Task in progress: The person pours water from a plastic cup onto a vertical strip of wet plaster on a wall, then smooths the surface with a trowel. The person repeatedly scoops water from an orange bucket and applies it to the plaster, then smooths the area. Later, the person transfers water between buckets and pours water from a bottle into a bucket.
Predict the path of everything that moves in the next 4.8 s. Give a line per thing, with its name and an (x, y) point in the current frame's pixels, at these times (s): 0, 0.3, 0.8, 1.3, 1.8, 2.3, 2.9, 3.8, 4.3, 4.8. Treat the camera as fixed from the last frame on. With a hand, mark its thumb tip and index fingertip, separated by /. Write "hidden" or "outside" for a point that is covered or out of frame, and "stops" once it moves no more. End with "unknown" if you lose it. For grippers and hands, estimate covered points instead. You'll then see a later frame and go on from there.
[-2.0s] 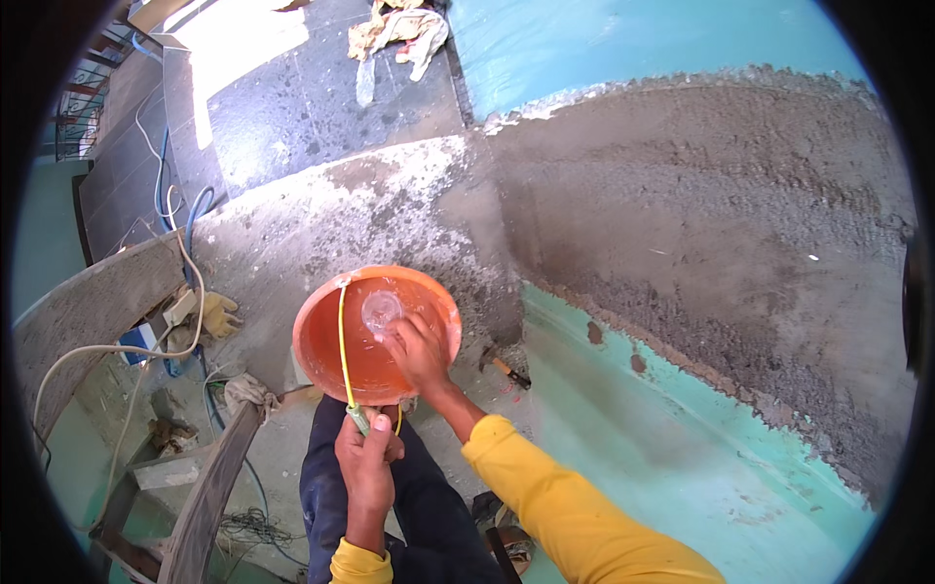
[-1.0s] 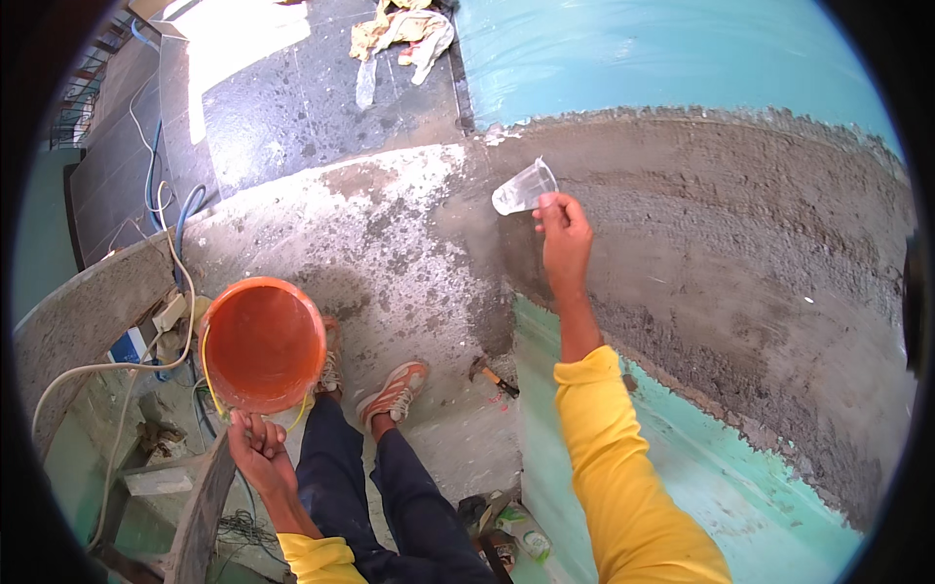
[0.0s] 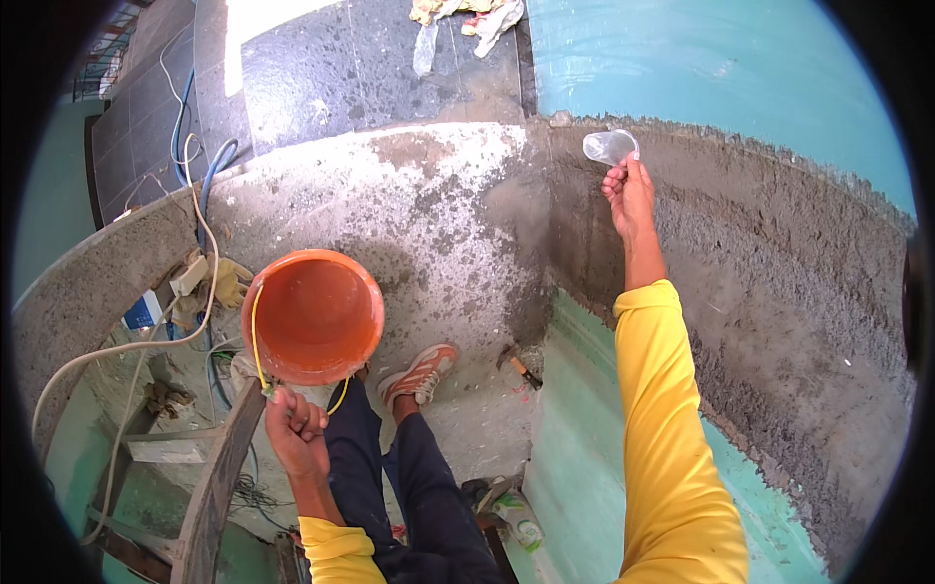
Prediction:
orange bucket with yellow handle: (313, 317) (312, 315) (315, 317) (333, 335) (432, 447) (693, 581) outside outside outside hidden
clear plastic cup: (611, 147) (559, 200) (392, 334) (365, 331) (427, 366) outside hidden outside hidden outside
left hand: (272, 393)/(290, 408) (277, 393)/(294, 407) (292, 391)/(304, 409) (342, 414)/(347, 421) (469, 524)/(456, 523) outside outside unknown
right hand: (635, 155)/(620, 165) (590, 207)/(574, 218) (416, 334)/(412, 342) (365, 335)/(377, 327) (412, 361)/(408, 353) (587, 465)/(606, 422) unknown

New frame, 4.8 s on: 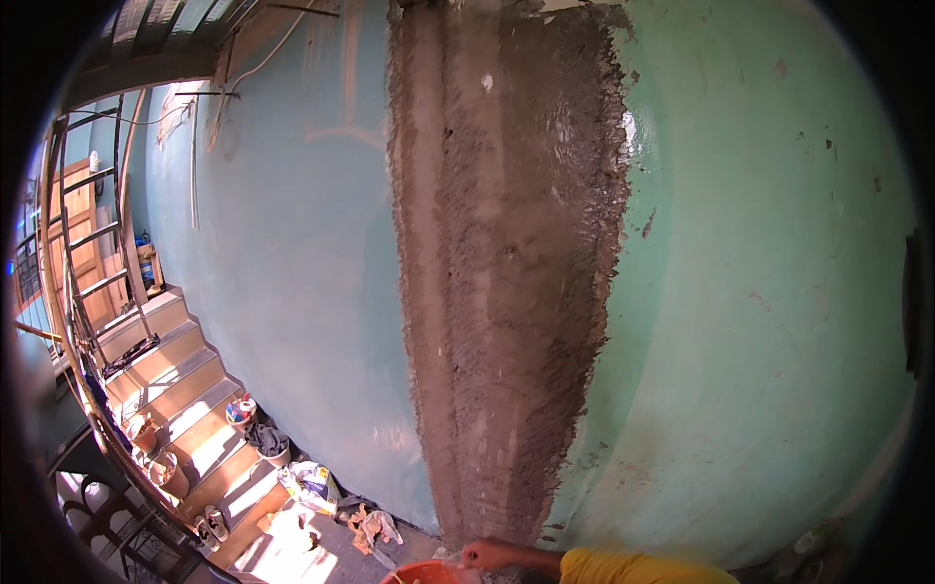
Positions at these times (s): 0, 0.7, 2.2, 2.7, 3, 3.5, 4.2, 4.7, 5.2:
orange bucket with yellow handle: (425, 574) (431, 572) hidden hidden (401, 570) (421, 563) outside outside (578, 580)
clear plastic cup: (451, 564) (445, 571) (459, 475) (415, 283) hidden hidden hidden outside outside
left hand: outside (426, 569)/outside outside outside outside (407, 572)/outside outside (470, 577)/(472, 583) (566, 541)/(563, 552)
right hand: (461, 569)/(471, 566) (454, 581)/(455, 571) (464, 470)/(475, 469) (425, 274)/(432, 276) (432, 575)/(441, 575) outside outside outside unknown

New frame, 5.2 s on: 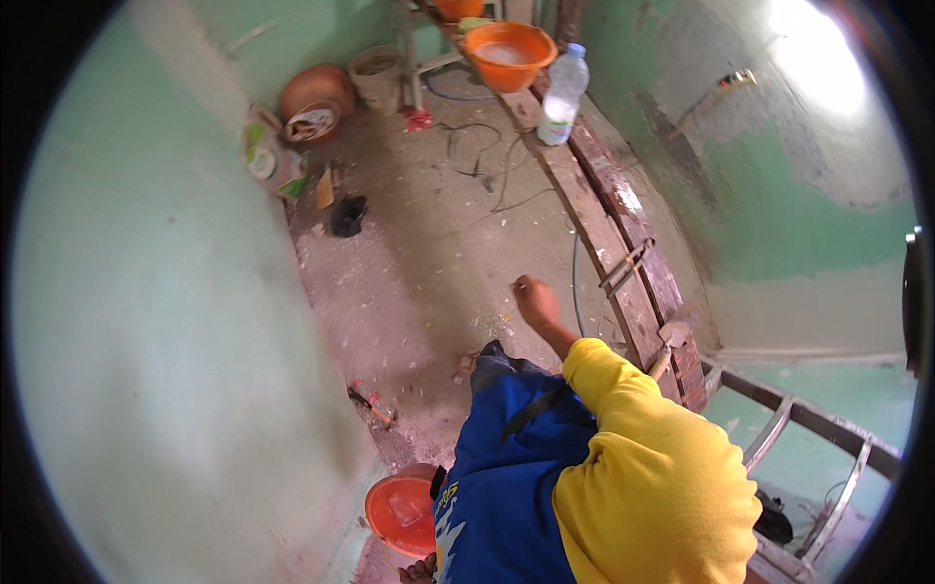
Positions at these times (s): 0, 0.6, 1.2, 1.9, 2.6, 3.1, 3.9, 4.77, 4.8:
orange bucket with yellow handle: (403, 511) (382, 450) (412, 501) (499, 579) hidden hidden hidden hidden hidden
trowel with wooden handle: (669, 342) (671, 341) (690, 302) hidden hidden hidden hidden hidden hidden
left hand: (387, 560)/(398, 556) (332, 501)/(347, 508) (402, 548)/(416, 553) (505, 583)/(509, 579) (563, 569)/(556, 566) (555, 581)/(548, 578) outside stops
right hand: (515, 286)/(518, 285) (653, 368)/(667, 379) (648, 312)/(659, 326) unknown

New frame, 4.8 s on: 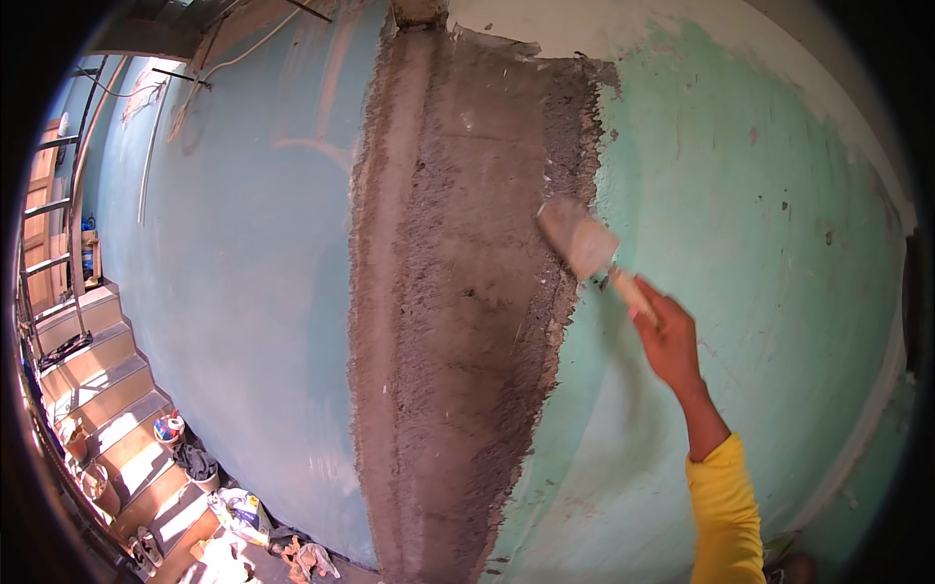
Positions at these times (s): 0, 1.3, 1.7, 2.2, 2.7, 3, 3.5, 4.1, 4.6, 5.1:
trowel with wooden handle: (589, 251) (536, 44) (508, 38) (500, 41) (448, 84) (441, 433) outside hidden hidden hidden
right hand: (637, 312)/(643, 277) (554, 64)/(553, 46) (530, 49)/(529, 36) (520, 63)/(521, 42) (489, 110)/(484, 85) (508, 448)/(489, 429) outside unknown

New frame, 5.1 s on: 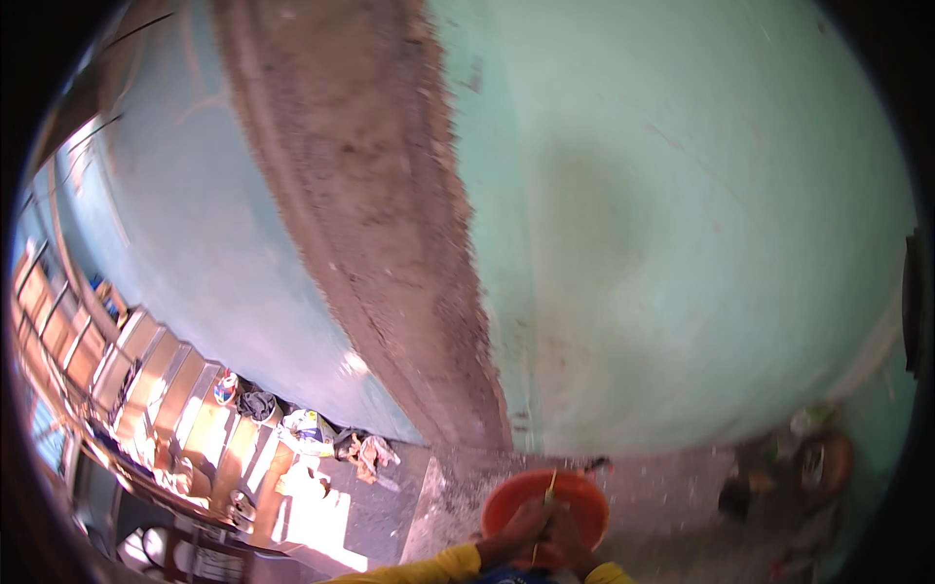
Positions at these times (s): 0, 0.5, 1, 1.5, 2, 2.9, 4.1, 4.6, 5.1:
orange bucket with yellow handle: (545, 514) (462, 489) (426, 465) (408, 461) (386, 472) hidden (342, 501) (347, 515) (346, 497)
clear plastic cup: hidden hidden hidden hidden (357, 362) (356, 204) (327, 267) (324, 238) (366, 514)
left hand: (560, 502)/(560, 513) (482, 490)/(481, 504) (396, 496)/(400, 507) (373, 508)/(377, 518) (362, 510)/(366, 519) (343, 512)/(349, 521) (329, 530)/(337, 537) (330, 517)/(335, 523) (334, 503)/(335, 512)
right hand: (535, 525)/(533, 517) (482, 437)/(476, 418) (350, 98)/(352, 88) (392, 300)/(390, 290) (394, 352)/(397, 350) (382, 192)/(383, 191) (362, 265)/(366, 260) (348, 217)/(353, 219) (384, 516)/(385, 514)

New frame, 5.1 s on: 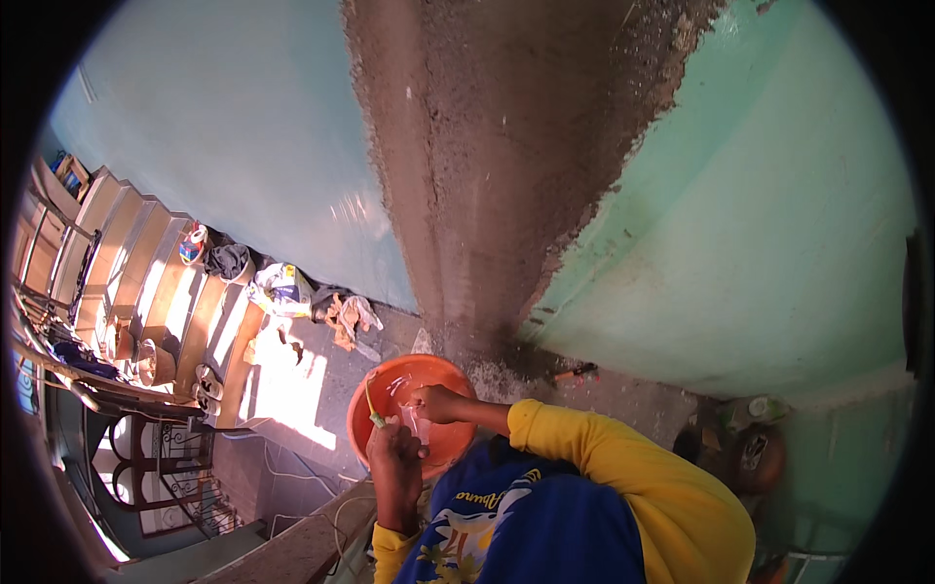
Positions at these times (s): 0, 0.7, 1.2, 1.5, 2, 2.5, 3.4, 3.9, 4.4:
orange bucket with yellow handle: (409, 412) (395, 427) hidden hidden hidden hidden hidden hidden hidden
clear plastic cup: (415, 422) (409, 403) hidden hidden (427, 271) (411, 305) (389, 356) hidden (362, 299)
left hand: (392, 420)/(393, 432) (380, 429)/(388, 436) (360, 455)/(370, 462) (353, 466)/(365, 469) (368, 446)/(378, 455) (369, 420)/(386, 417) (365, 420)/(375, 430) (353, 459)/(359, 470) (348, 444)/(356, 455)

